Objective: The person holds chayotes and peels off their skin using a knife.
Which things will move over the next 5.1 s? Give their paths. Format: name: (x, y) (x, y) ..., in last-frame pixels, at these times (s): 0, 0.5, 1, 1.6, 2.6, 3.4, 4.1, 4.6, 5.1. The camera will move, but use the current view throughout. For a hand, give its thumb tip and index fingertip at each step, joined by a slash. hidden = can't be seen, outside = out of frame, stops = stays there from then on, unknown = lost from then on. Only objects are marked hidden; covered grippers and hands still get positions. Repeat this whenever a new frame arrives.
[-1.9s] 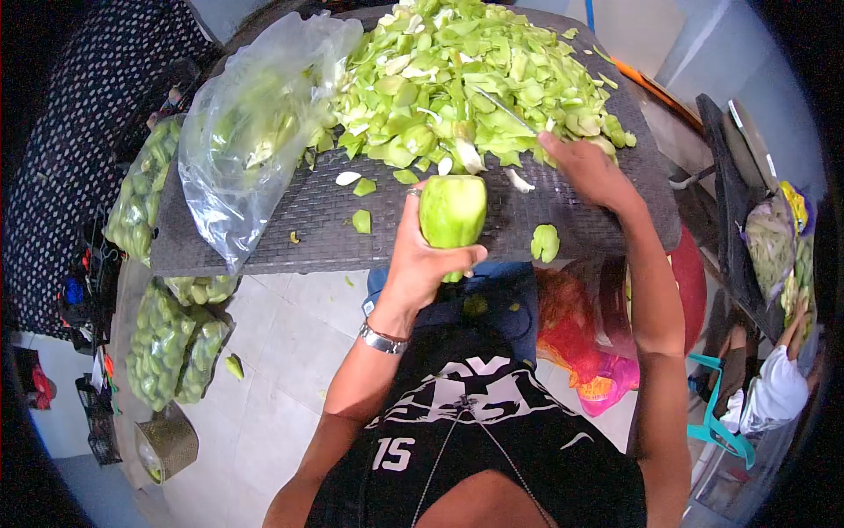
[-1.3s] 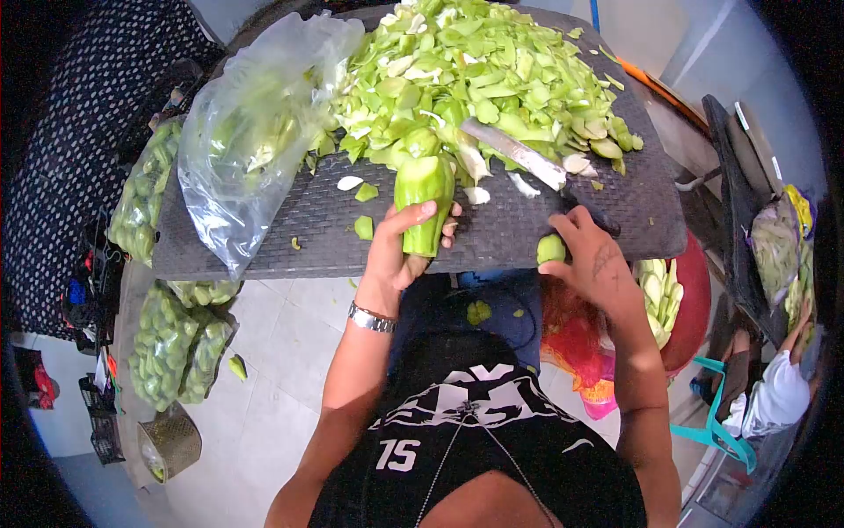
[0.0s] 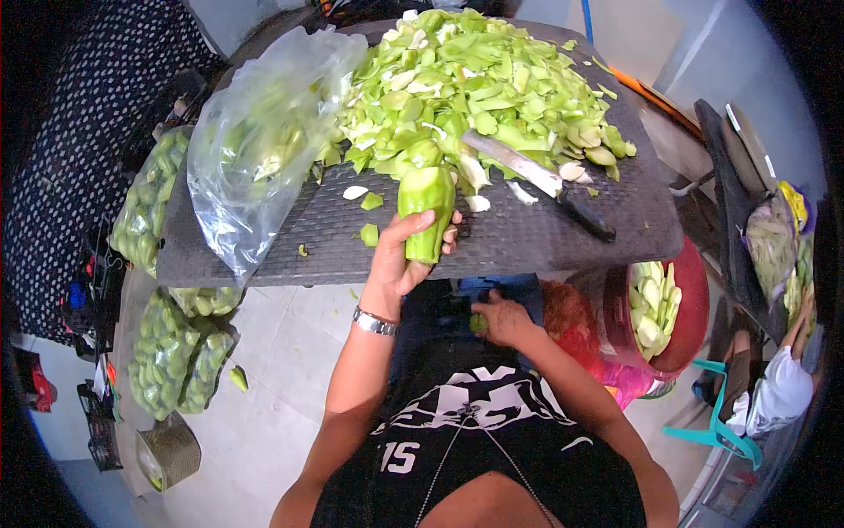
green chayote: (426, 211) (397, 212) (423, 207) (471, 216) (453, 213) (448, 215) (458, 237) (432, 223) (411, 232)
kitchen knife with black handle: (541, 181) (541, 181) (534, 179) (482, 249) (488, 160) (471, 192) (468, 213) (522, 143) (527, 169)
small piece of chayote peel: (479, 323) (511, 311) hidden hidden hidden hidden hidden hidden hidden
left hand: (428, 212)/(450, 193) (352, 200)/(431, 197) (355, 204)/(426, 186) (430, 213)/(460, 206) (428, 184)/(460, 184) (422, 178)/(452, 177) (429, 198)/(460, 196) (407, 195)/(447, 195) (386, 206)/(421, 195)
right hand: (481, 335)/(476, 307) (516, 326)/(518, 305) (544, 211)/(565, 176) (489, 282)/(526, 249) (513, 183)/(541, 197) (499, 206)/(527, 203) (491, 230)/(523, 202) (518, 164)/(546, 159) (476, 330)/(478, 320)

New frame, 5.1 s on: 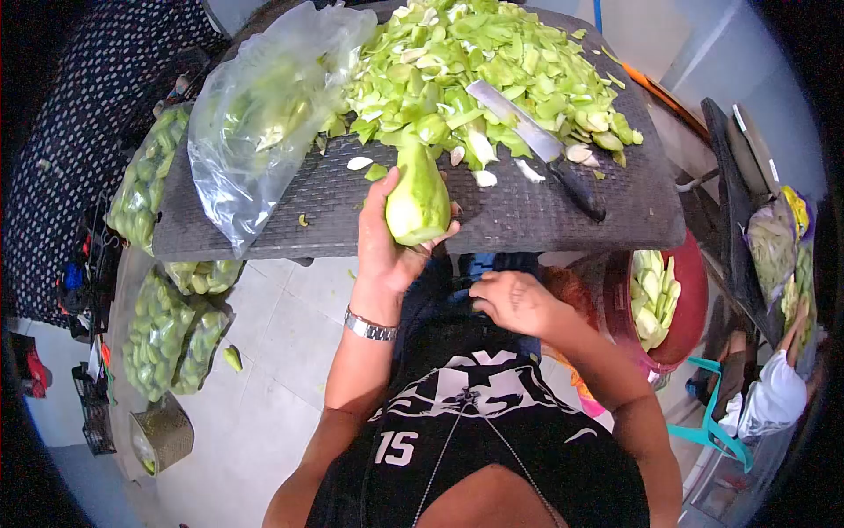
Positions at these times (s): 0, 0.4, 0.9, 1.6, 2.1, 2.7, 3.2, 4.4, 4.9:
green chayote: (418, 201) (422, 207) (422, 207) (441, 183) (461, 78) (439, 62) (442, 59) (446, 89) (433, 68)
kitchen knife with black handle: (538, 143) (538, 143) (536, 138) (535, 104) (463, 100) (433, 97) (432, 96) (490, 67) (443, 91)
left hand: (393, 172)/(429, 164) (400, 180)/(438, 178) (395, 180)/(435, 180) (412, 150)/(459, 150) (438, 56)/(473, 69) (420, 40)/(453, 45) (421, 41)/(454, 48) (427, 59)/(456, 64) (409, 51)/(440, 57)
right hand: (478, 308)/(480, 298) (484, 312)/(482, 299) (551, 153)/(582, 127) (533, 147)/(538, 162) (470, 127)/(504, 99) (445, 115)/(474, 87) (451, 116)/(475, 90) (507, 83)/(536, 85) (457, 114)/(476, 85)

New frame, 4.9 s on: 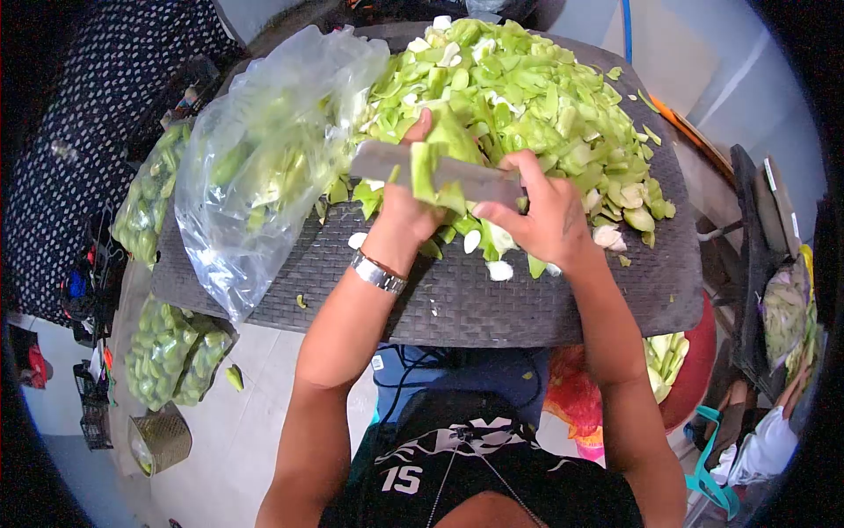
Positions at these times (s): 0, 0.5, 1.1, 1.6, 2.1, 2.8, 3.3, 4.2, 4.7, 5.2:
green chayote: (451, 139) (454, 157) (466, 150) (471, 151) (473, 174) (463, 174) (449, 154) (461, 147) stops
kitchen knife with black handle: (462, 177) (446, 206) (447, 200) (447, 201) (523, 121) (500, 154) (558, 113) (447, 194) (442, 207) (442, 205)
left hand: (422, 116)/(460, 121) (437, 119)/(480, 124) (441, 125)/(478, 121) (446, 123)/(482, 126) (454, 126)/(486, 131) (446, 129)/(474, 132) (432, 113)/(460, 121) (437, 129)/(478, 127) (442, 128)/(482, 130) (440, 129)/(475, 132)
right hand: (477, 210)/(503, 164) (468, 236)/(478, 147) (477, 231)/(486, 138) (479, 231)/(503, 124) (543, 154)/(565, 114) (522, 186)/(549, 171) (579, 134)/(566, 177) (467, 229)/(488, 138) (469, 236)/(488, 141) (469, 236)/(478, 147)

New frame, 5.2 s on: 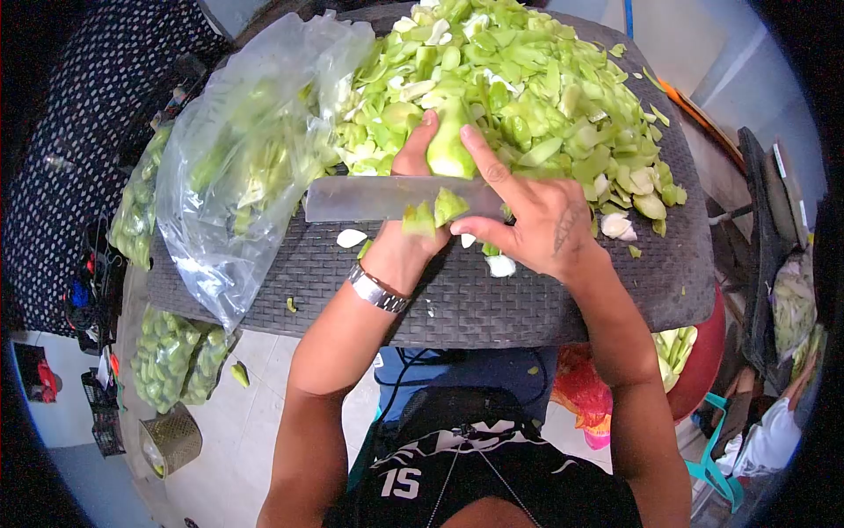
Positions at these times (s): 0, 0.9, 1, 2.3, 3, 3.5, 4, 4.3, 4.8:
green chayote: (451, 140) (445, 137) (451, 153) (466, 162) (455, 133) (445, 147) (451, 128) (459, 135) (466, 132)
kitchen knife with black handle: (433, 199) (509, 82) (454, 126) (518, 114) (439, 189) (485, 133) (444, 181) (452, 170) (445, 184)
left hand: (427, 114)/(468, 116) (422, 99)/(460, 111) (425, 104)/(463, 108) (444, 108)/(493, 131) (420, 106)/(476, 108) (412, 99)/(449, 105) (422, 102)/(466, 106) (434, 106)/(475, 112) (435, 111)/(481, 114)
right hand: (464, 233)/(470, 133) (533, 128)/(536, 118) (499, 166)/(521, 99) (538, 147)/(570, 145) (467, 223)/(499, 183) (514, 168)/(543, 160) (477, 213)/(507, 178) (488, 203)/(518, 168) (483, 214)/(508, 181)

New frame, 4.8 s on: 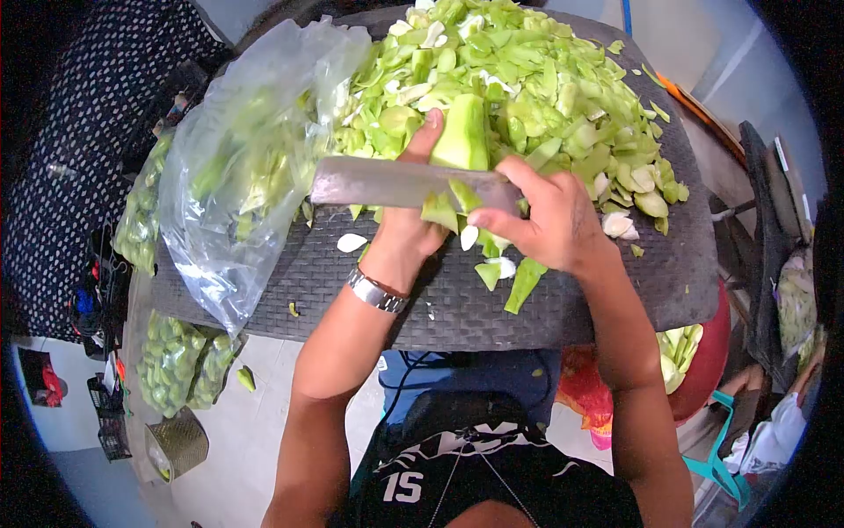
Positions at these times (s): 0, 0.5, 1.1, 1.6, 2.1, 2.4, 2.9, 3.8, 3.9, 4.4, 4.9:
green chayote: (462, 135) (458, 154) (455, 138) (458, 161) (458, 160) (448, 145) (434, 146) (438, 156) (437, 151) (447, 136) (444, 139)
kitchen knife with black handle: (442, 187) (539, 81) (431, 192) (455, 147) (463, 157) (541, 79) (423, 192) (500, 92) (472, 111) (422, 201) (526, 83)
left hand: (430, 115)/(477, 116) (419, 104)/(472, 116) (429, 115)/(472, 120) (421, 116)/(464, 119) (413, 119)/(466, 113) (407, 103)/(469, 112) (410, 119)/(448, 124) (413, 114)/(449, 114) (403, 108)/(444, 109) (416, 116)/(463, 109) (409, 103)/(461, 115)
right hand: (480, 216)/(505, 182) (557, 120)/(562, 147) (464, 226)/(495, 182) (494, 191)/(520, 171) (499, 185)/(530, 157) (565, 117)/(578, 147) (469, 222)/(495, 183) (527, 138)/(549, 142) (502, 165)/(529, 157) (463, 228)/(497, 188) (545, 126)/(566, 128)

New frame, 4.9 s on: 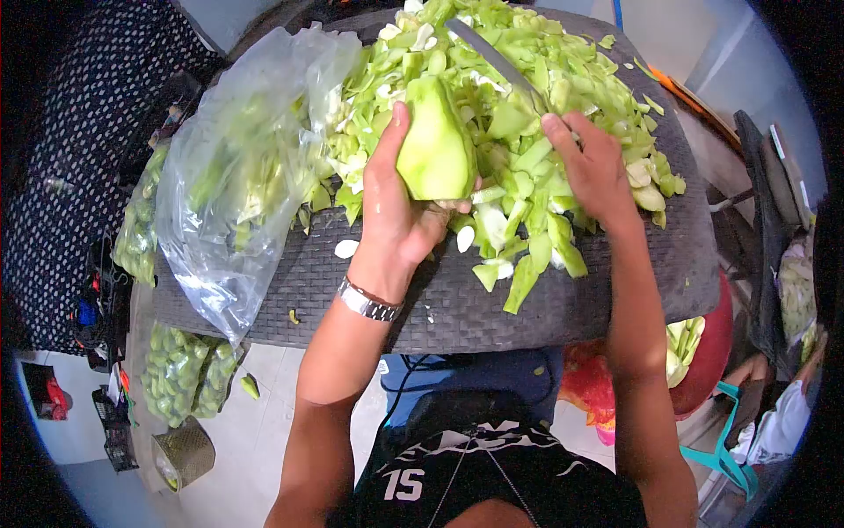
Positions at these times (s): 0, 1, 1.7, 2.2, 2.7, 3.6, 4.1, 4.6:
green chayote: (435, 143) (440, 147) (428, 156) (435, 146) (436, 147) (447, 159) (445, 149) (436, 154)
kitchen knife with black handle: (517, 82) (512, 104) (450, 133) (416, 200) (497, 91) (466, 137) (551, 88) (597, 185)
left hand: (399, 108)/(452, 118) (401, 108)/(443, 114) (401, 120)/(430, 117) (401, 118)/(445, 130) (414, 119)/(446, 122) (422, 117)/(454, 119) (417, 113)/(457, 120) (403, 108)/(438, 113)
right hand: (537, 124)/(559, 126) (545, 121)/(536, 172) (482, 176)/(501, 172) (444, 237)/(484, 184) (517, 140)/(547, 146) (499, 175)/(530, 170) (569, 123)/(594, 138) (623, 157)/(571, 218)

